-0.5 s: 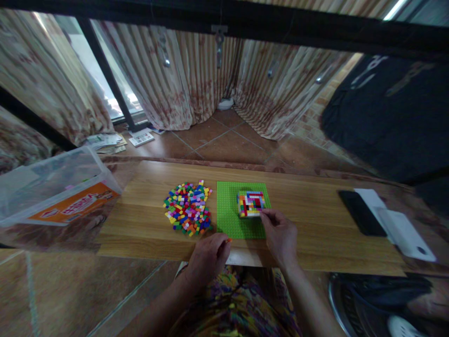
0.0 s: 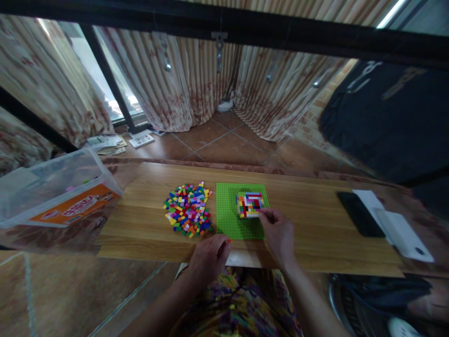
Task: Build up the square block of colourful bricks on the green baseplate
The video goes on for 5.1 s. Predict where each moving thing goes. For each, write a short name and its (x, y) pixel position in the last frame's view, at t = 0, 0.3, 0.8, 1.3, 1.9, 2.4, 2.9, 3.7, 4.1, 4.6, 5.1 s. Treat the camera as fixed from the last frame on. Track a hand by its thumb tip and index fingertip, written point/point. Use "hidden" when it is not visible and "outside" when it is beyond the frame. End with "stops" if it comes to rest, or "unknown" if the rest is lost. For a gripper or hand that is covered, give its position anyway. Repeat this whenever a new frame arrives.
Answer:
small red-orange brick: (229, 242) (226, 236) (225, 235) (263, 214) (259, 213) (264, 212) (263, 212) hidden hidden hidden hidden
left hand: (228, 245)/(230, 247) (223, 239)/(228, 239) (222, 238)/(227, 238) (231, 248)/(237, 244) (230, 248)/(236, 247) (229, 249)/(235, 246) (230, 249)/(235, 246) (231, 247)/(236, 242) (232, 250)/(237, 245) (234, 256)/(237, 250) (232, 256)/(233, 247)
right hand: (260, 211)/(259, 212) (254, 226)/(250, 223) (229, 238)/(222, 237) (267, 217)/(264, 216) (263, 216)/(259, 215) (265, 214)/(265, 212) (263, 212)/(263, 210) (269, 224)/(267, 219) (274, 235)/(273, 233) (223, 230)/(219, 232) (209, 228)/(205, 228)

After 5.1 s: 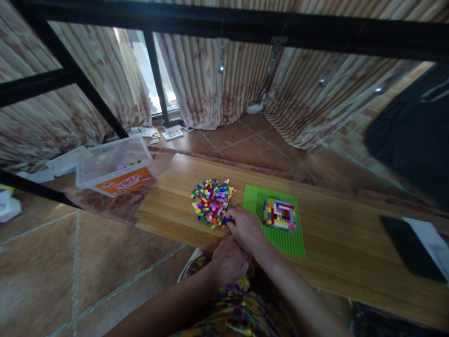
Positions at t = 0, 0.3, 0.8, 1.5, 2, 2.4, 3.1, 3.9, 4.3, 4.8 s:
small dark blue brick: (229, 220) (228, 220) (239, 223) (298, 230) (292, 226) (291, 225) hidden hidden hidden hidden
left hand: (249, 255)/(251, 246) (247, 255)/(251, 244) (247, 253)/(252, 244) (249, 249)/(257, 243) (249, 250)/(257, 243) (248, 250)/(256, 243) (248, 246)/(257, 242) (281, 195)/(275, 183) (279, 199)/(269, 183) (244, 193)/(248, 186)
right hand: (230, 223)/(226, 221) (229, 222)/(226, 222) (239, 224)/(236, 223) (302, 233)/(297, 231) (297, 230)/(292, 229) (294, 228)/(293, 228) (307, 227)/(304, 222) (270, 191)/(271, 186) (268, 192)/(269, 193) (268, 191)/(269, 198)

